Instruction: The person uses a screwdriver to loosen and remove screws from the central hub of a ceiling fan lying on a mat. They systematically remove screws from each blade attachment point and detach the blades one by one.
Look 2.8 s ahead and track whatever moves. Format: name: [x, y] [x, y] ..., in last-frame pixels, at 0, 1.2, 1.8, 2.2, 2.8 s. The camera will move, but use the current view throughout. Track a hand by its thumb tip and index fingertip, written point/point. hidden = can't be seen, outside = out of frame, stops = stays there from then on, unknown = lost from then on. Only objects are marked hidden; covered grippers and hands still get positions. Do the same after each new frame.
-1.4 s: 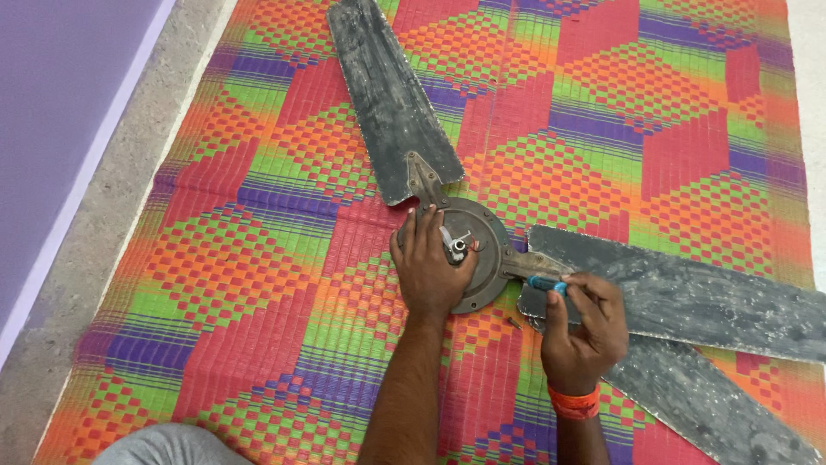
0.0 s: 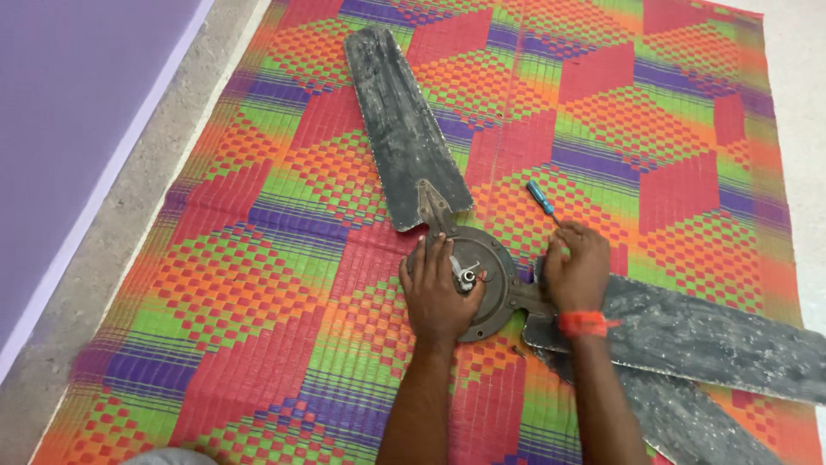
blue-handled screwdriver: [543, 203] [581, 307] [566, 310] stops
right hand: [553, 239]/[558, 232] [561, 315]/[635, 289] [548, 312]/[601, 289] [545, 312]/[603, 289] [544, 308]/[592, 291]

